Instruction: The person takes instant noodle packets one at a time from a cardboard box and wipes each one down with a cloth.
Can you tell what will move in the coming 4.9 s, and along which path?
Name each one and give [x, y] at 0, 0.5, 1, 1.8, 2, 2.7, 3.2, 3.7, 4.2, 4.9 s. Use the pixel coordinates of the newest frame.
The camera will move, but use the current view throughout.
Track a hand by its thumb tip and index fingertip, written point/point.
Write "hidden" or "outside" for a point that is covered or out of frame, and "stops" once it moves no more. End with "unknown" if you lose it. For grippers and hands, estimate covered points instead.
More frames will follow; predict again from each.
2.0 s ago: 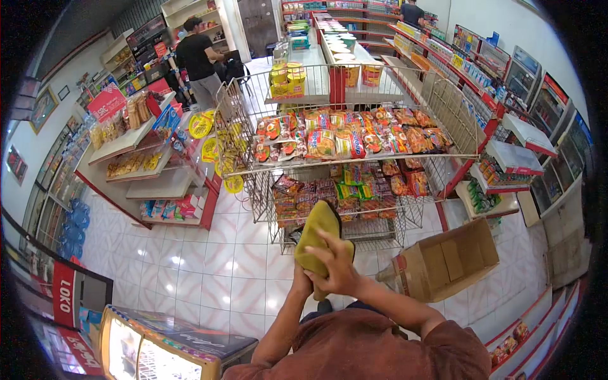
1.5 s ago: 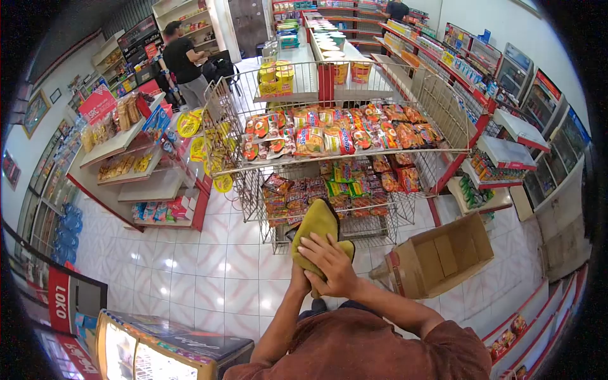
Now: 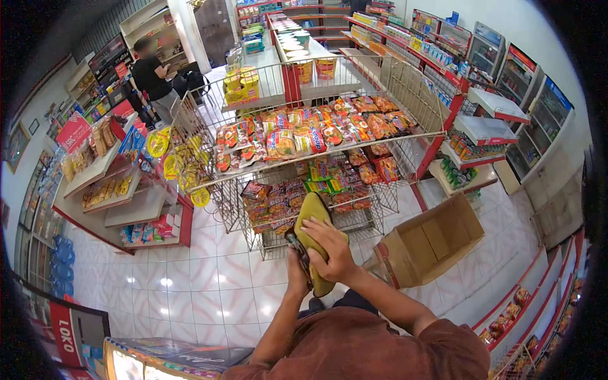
yellow-green cleaning cloth: [315, 242] [312, 238] [308, 245] [314, 242] [307, 252] [311, 242] [313, 243] [316, 247] [323, 242] [323, 244]
red and black instant noodle packet: [297, 247] [289, 242] [282, 238] [295, 246] [284, 236] [285, 231] [289, 231] [291, 229] [304, 239] [306, 237]
left hand: [287, 246]/[304, 234] [282, 251]/[302, 240] [278, 249]/[297, 238] [280, 246]/[299, 235] [268, 242]/[288, 229] [275, 242]/[298, 234] [276, 238]/[299, 230] [273, 234]/[295, 224] [289, 236]/[306, 227] [291, 237]/[308, 228]
right hand: [311, 252]/[305, 231] [306, 260]/[294, 241] [301, 269]/[292, 252] [312, 250]/[303, 232] [305, 265]/[298, 247] [304, 265]/[294, 249] [308, 265]/[300, 249] [313, 260]/[306, 242] [319, 247]/[314, 228] [322, 252]/[318, 234]

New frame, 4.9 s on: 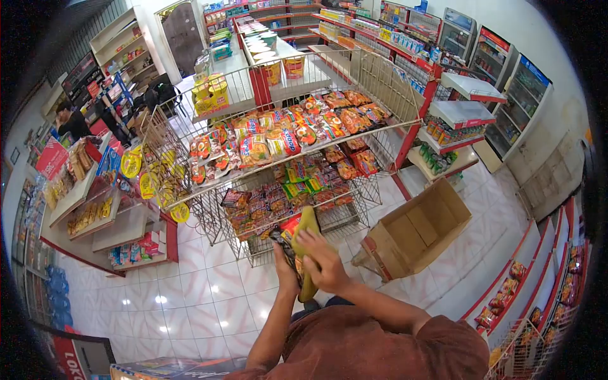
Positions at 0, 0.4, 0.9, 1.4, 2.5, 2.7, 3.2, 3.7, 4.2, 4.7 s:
yellow-green cleaning cloth: [307, 249] [315, 241] [310, 250] [318, 274] [370, 237] [385, 228] [403, 219] [410, 216] [405, 217] [416, 212]
red and black instant noodle packet: [289, 242] [297, 249] [276, 235] [292, 245] [344, 220] [357, 212] [381, 206] [385, 208] [375, 207] [386, 206]
left hand: [274, 244]/[290, 233] [282, 243]/[298, 234] [271, 243]/[292, 233] [275, 244]/[279, 234] [344, 223]/[350, 217] [353, 214]/[365, 212] [375, 205]/[390, 206] [369, 200]/[382, 194] [365, 207]/[383, 199] [373, 207]/[391, 199]
right hand: [307, 257]/[300, 239] [309, 243]/[301, 225] [297, 256]/[287, 238] [317, 242]/[314, 235] [368, 239]/[369, 223] [378, 236]/[378, 216] [400, 232]/[396, 216] [411, 232]/[407, 213] [404, 234]/[398, 220] [415, 227]/[410, 214]

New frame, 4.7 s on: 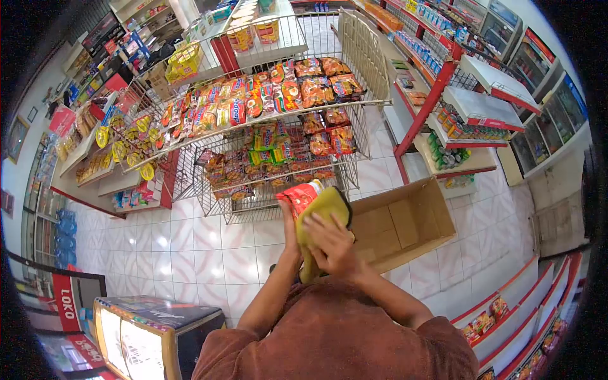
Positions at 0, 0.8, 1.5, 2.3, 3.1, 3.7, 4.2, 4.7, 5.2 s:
yellow-green cleaning cloth: [323, 222] [341, 241] [352, 264] [326, 225] [335, 247] [340, 261] [356, 261] [365, 255] [350, 246]
red and black instant noodle packet: [300, 201] [317, 246] [314, 231] [311, 147] [322, 130] [320, 141] [315, 145] [297, 129] [316, 126]
left hand: [277, 200]/[314, 194] [302, 223]/[335, 228] [306, 223]/[307, 220] [305, 151]/[299, 147] [278, 161]/[279, 160] [283, 160]/[280, 155] [279, 138]/[276, 131] [284, 131]/[277, 123] [311, 137]/[308, 132]
right hand: [316, 239]/[311, 222] [346, 209]/[342, 202] [347, 240]/[347, 230] [334, 195]/[335, 197] [355, 229]/[352, 230] [362, 245]/[359, 247] [376, 247]/[373, 249] [375, 234]/[376, 238] [353, 235]/[356, 234]

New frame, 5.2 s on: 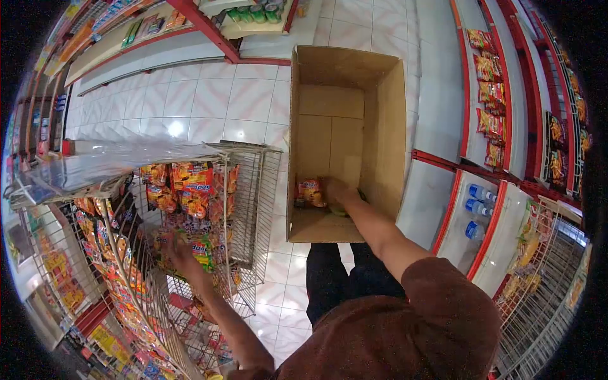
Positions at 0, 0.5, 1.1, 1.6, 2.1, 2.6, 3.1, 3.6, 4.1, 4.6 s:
yellow-green cleaning cloth: [337, 203] [363, 208] [368, 258] [269, 377] outside outside outside outside [303, 378] outside
red and black instant noodle packet: [311, 193] [324, 195] [312, 282] [294, 349] [258, 353] [259, 353] [259, 359] [260, 361] [275, 354] [268, 370]
left hand: [180, 241]/[174, 236] [311, 254]/[297, 243] [288, 310]/[301, 284] [261, 373]/[265, 342] [263, 378]/[267, 352] [266, 377]/[270, 355] outside/[269, 362] outside/[271, 364] [279, 373]/[270, 360] outside/[274, 371]
right hand: [324, 195]/[323, 186] [341, 202]/[343, 185] [361, 268]/[361, 224] outside outside outside outside outside outside/[274, 369] outside

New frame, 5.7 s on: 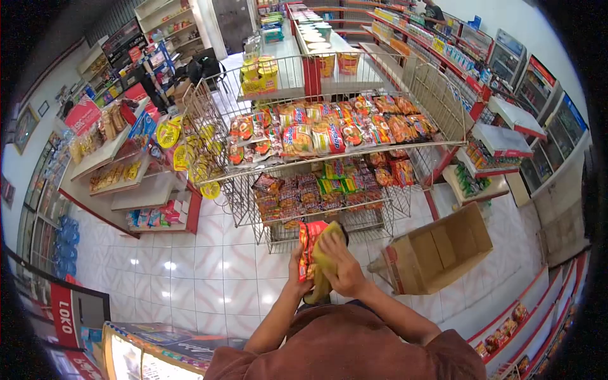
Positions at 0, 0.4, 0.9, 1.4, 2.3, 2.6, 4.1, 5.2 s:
yellow-green cleaning cloth: [326, 258] [317, 260] [328, 258] [336, 259] [329, 267] [336, 266] [357, 250] [355, 255]
red and black instant noodle packet: [310, 247] [298, 243] [309, 242] [319, 241] [320, 234] [317, 251] [332, 245] [336, 230]
left hand: [300, 242]/[321, 235] [294, 243]/[310, 231] [300, 239]/[320, 230] [313, 234]/[330, 230] [308, 243]/[324, 235] [312, 247]/[328, 239] [338, 255]/[337, 243] [330, 236]/[329, 232]
right hand: [323, 266]/[321, 240] [315, 270]/[309, 245] [325, 272]/[321, 246] [330, 269]/[327, 245] [322, 275]/[317, 251] [329, 262]/[327, 239] [346, 258]/[348, 235] [364, 240]/[374, 222]

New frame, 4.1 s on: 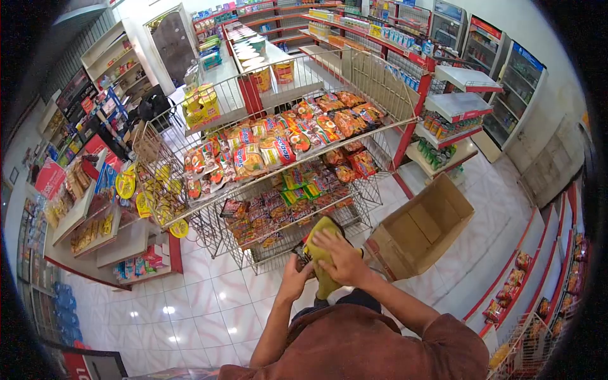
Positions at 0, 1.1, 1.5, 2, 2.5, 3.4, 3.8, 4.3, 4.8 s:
yellow-green cleaning cloth: [326, 255] [326, 260] [350, 246] [336, 252] [343, 266] [354, 246] [331, 257] [373, 225] [342, 240]
red and black instant noodle packet: [303, 255] [304, 239] [314, 233] [314, 249] [316, 237] [315, 239] [321, 238] [322, 245] [331, 256]
left hand: [311, 262]/[308, 252] [299, 246]/[299, 243] [303, 239]/[302, 232] [321, 259]/[321, 252] [306, 239]/[306, 234] [300, 239]/[302, 235] [309, 248]/[308, 241] [309, 245]/[304, 238] [322, 240]/[323, 236]
right hand: [318, 265]/[314, 242] [331, 243]/[337, 223] [370, 225]/[357, 228] [324, 253]/[322, 230] [342, 249]/[342, 249] [357, 237]/[354, 235] [323, 275]/[317, 254] [360, 232]/[370, 226] [341, 239]/[346, 220]

